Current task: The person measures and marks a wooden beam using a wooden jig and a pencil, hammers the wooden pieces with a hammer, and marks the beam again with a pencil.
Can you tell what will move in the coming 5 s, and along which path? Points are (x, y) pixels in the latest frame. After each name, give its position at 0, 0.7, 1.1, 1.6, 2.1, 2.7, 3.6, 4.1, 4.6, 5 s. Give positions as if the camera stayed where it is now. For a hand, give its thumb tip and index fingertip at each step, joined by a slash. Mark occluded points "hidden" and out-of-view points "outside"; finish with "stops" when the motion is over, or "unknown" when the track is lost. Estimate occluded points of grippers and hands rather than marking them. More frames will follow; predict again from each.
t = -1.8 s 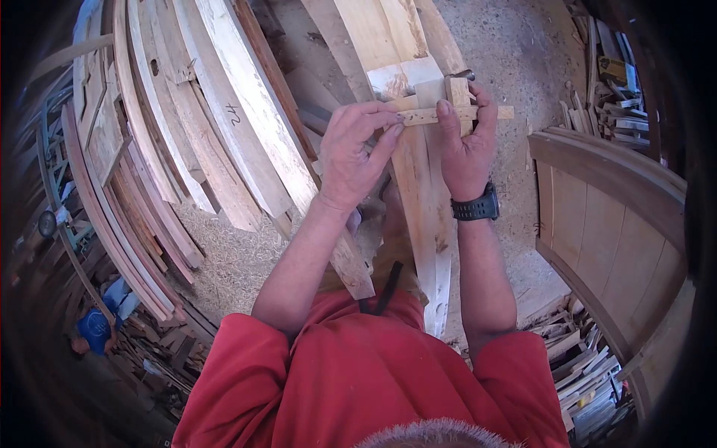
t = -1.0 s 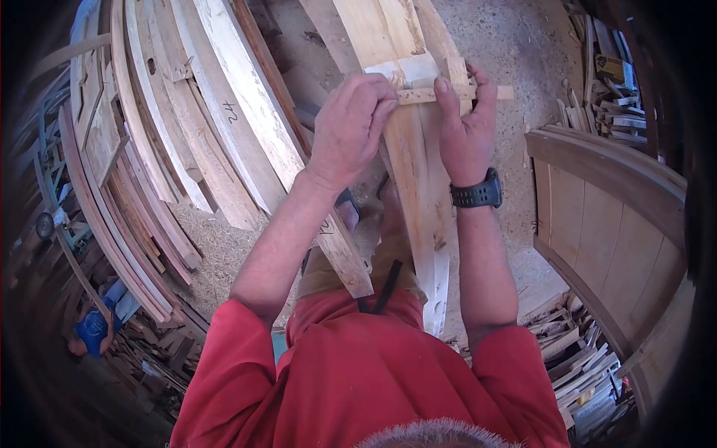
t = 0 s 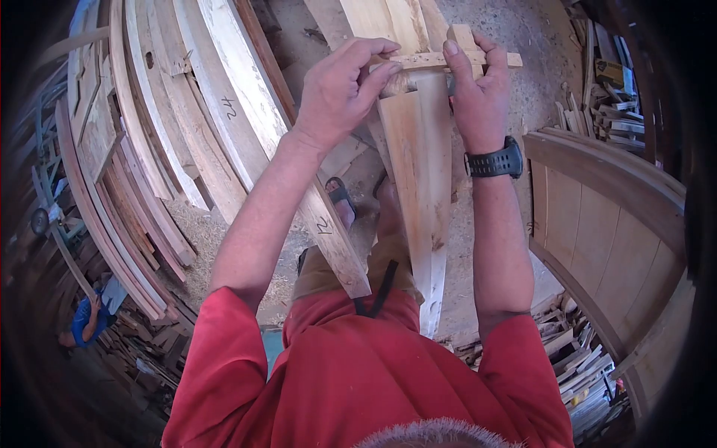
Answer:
cross-shaped wooden marking jig: (462, 58) (451, 67) (453, 62) (471, 23) (481, 22) (465, 33) (459, 47) (457, 50) (460, 52) (457, 63)
left hand: (388, 65)/(389, 53) (393, 76)/(393, 68) (397, 72)/(398, 64) (409, 22)/(405, 12) (410, 17)/(402, 12) (406, 30)/(400, 18) (395, 53)/(391, 45) (394, 57)/(393, 48) (388, 63)/(391, 55) (379, 52)/(379, 46)
right hand: (450, 45)/(469, 37) (437, 57)/(459, 48) (438, 53)/(460, 47) (463, 17)/(479, 2) (475, 13)/outside (446, 24)/(471, 15) (444, 40)/(464, 30) (444, 44)/(458, 33) (445, 47)/(467, 32) (443, 57)/(464, 44)

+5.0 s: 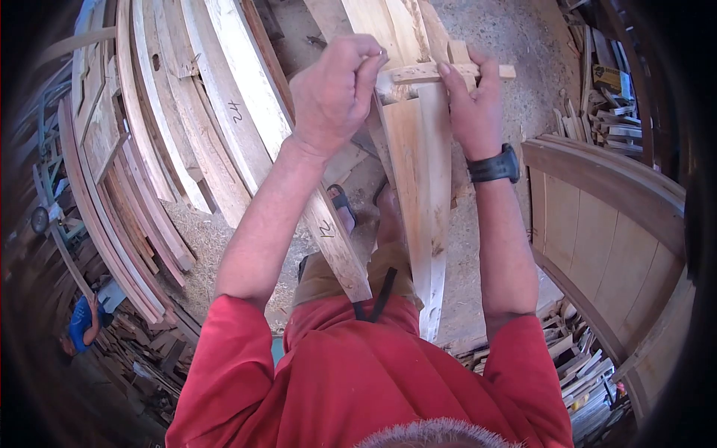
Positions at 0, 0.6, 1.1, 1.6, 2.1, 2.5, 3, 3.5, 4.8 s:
cross-shaped wooden marking jig: (457, 71) (446, 70) (448, 72) (448, 71) (448, 71) (448, 71) (454, 72) (452, 70) (441, 75)
red-handled claw hammer: (466, 141) (466, 141) (466, 141) (466, 141) (466, 141) (466, 141) (466, 141) (497, 130) (447, 64)
left hand: (383, 60)/(383, 55) (356, 58)/(358, 58) (387, 68)/(388, 66) (382, 66)/(380, 59) (387, 69)/(386, 64) (390, 73)/(384, 67) (390, 78)/(384, 69) (391, 78)/(377, 42) (392, 80)/(373, 38)
right hand: (443, 66)/(464, 53) (430, 62)/(452, 51) (428, 65)/(451, 57) (428, 64)/(451, 55) (429, 64)/(453, 56) (429, 63)/(452, 51) (490, 118)/(502, 106) (492, 147)/(494, 148) (499, 99)/(485, 62)

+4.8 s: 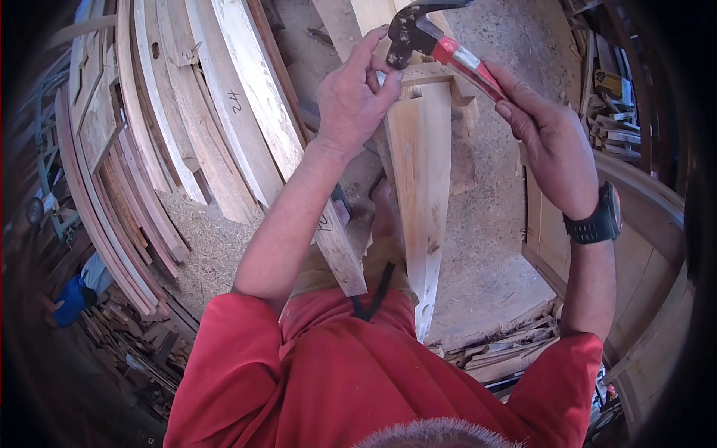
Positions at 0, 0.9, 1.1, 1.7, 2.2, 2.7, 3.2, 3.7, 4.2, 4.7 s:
cross-shaped wooden marking jig: (446, 73) (457, 77) (455, 76) (453, 80) (458, 85) (457, 85) (518, 110) (516, 175) (499, 204) (512, 186)
red-handled claw hammer: (476, 71) (509, 84) (527, 75) (519, 109) (515, 108) (501, 109) (578, 158) (548, 202) (523, 233) (539, 222)
left hand: (396, 76)/(380, 33) (400, 81)/(383, 36) (398, 79)/(381, 33) (401, 82)/(385, 33) (401, 87)/(386, 38) (404, 88)/(393, 49) (470, 114)/(480, 104) (497, 157)/(498, 152) (485, 186)/(489, 183) (491, 170)/(492, 165)
right hand: (504, 101)/(492, 63) (471, 87)/(488, 97) (515, 92)/(513, 73) (501, 107)/(493, 71) (504, 101)/(506, 81) (455, 100)/(474, 118) (518, 122)/(530, 132) (510, 180)/(516, 192) (490, 206)/(493, 218) (504, 188)/(506, 199)

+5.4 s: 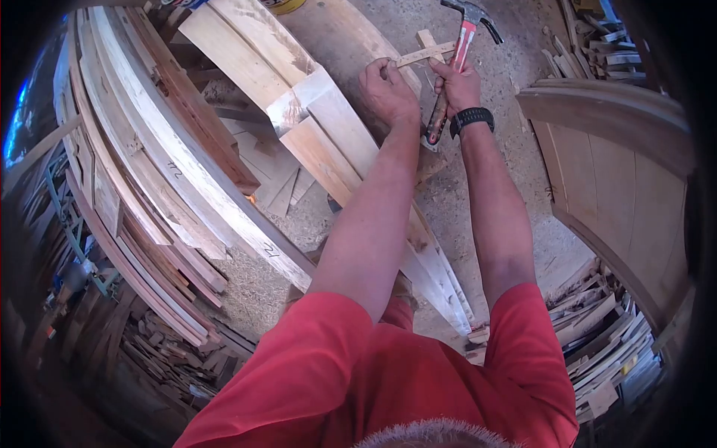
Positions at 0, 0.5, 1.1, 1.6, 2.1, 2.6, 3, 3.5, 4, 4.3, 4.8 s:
red-handled claw hammer: (457, 63) (464, 64) (442, 87) (435, 91) (436, 89) (435, 90) (446, 91) (445, 89) (434, 89) (437, 93) (430, 92)
right hand: (429, 60)/(447, 64) (447, 56)/(450, 66) (448, 111)/(452, 76) (444, 115)/(443, 81) (442, 114)/(442, 80) (444, 116)/(442, 85) (450, 117)/(452, 84) (450, 114)/(453, 82) (444, 115)/(439, 82) (444, 116)/(443, 82) (439, 117)/(435, 83)

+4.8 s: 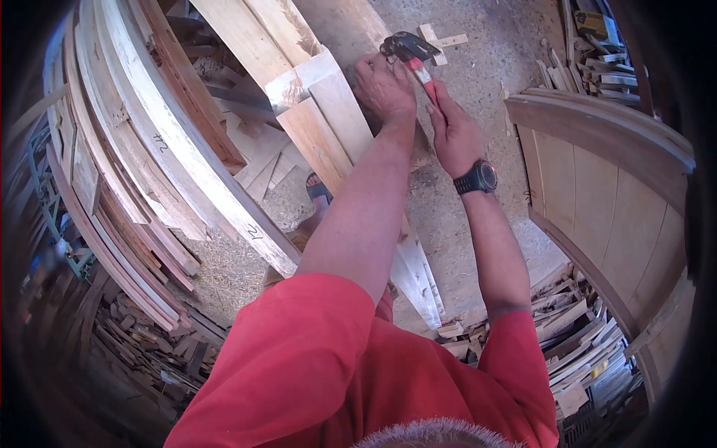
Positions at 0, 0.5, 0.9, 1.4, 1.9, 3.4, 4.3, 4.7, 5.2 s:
cross-shaped wooden marking jig: (435, 44) (438, 43) (433, 43) (433, 42) (433, 43) (431, 42) (426, 37) (431, 38) (412, 50)
red-handled claw hammer: (429, 87) (435, 85) (431, 83) (434, 83) (432, 84) (432, 82) (473, 91) (434, 85) (455, 77)
right hand: (435, 112)/(436, 79) (438, 111)/(442, 79) (438, 108)/(441, 74) (441, 106)/(440, 75) (442, 112)/(443, 78) (445, 104)/(441, 72) (471, 117)/(483, 89) (443, 105)/(443, 76) (447, 97)/(453, 76)

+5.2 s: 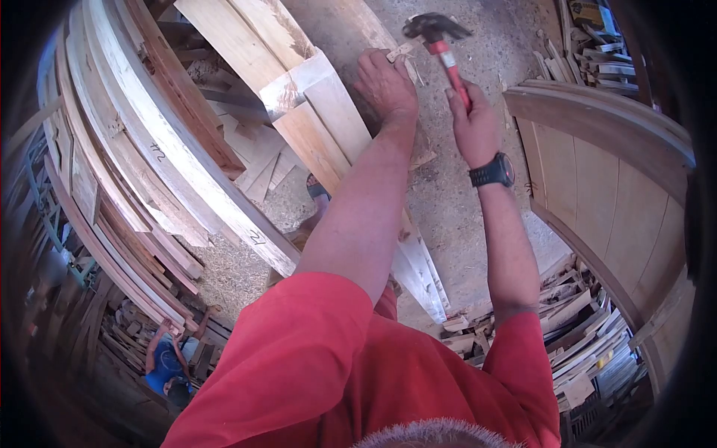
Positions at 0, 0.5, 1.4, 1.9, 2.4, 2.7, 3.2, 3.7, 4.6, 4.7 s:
cross-shaped wooden marking jig: (408, 47) (422, 35) (428, 44) (430, 43) (430, 43) (431, 41) (428, 44) (419, 36) (464, 49) (469, 52)
red-handled claw hammer: (453, 74) (450, 55) (454, 58) (440, 80) (429, 84) (431, 84) (425, 88) (461, 73) (493, 77) (499, 80)
left hand: (399, 60)/(383, 53) (401, 57)/(388, 52) (399, 60)/(385, 54) (398, 60)/(384, 55) (397, 65)/(382, 53) (393, 70)/(383, 55) (392, 69)/(382, 57) (395, 68)/(383, 57) (412, 54)/(403, 39) (413, 56)/(407, 42)
right hand: (446, 95)/(451, 73) (429, 36)/(436, 37) (431, 55)/(443, 54) (435, 96)/(446, 69) (429, 103)/(434, 73) (431, 104)/(436, 70) (431, 107)/(430, 76) (444, 80)/(459, 77) (469, 58)/(478, 59) (476, 61)/(486, 66)

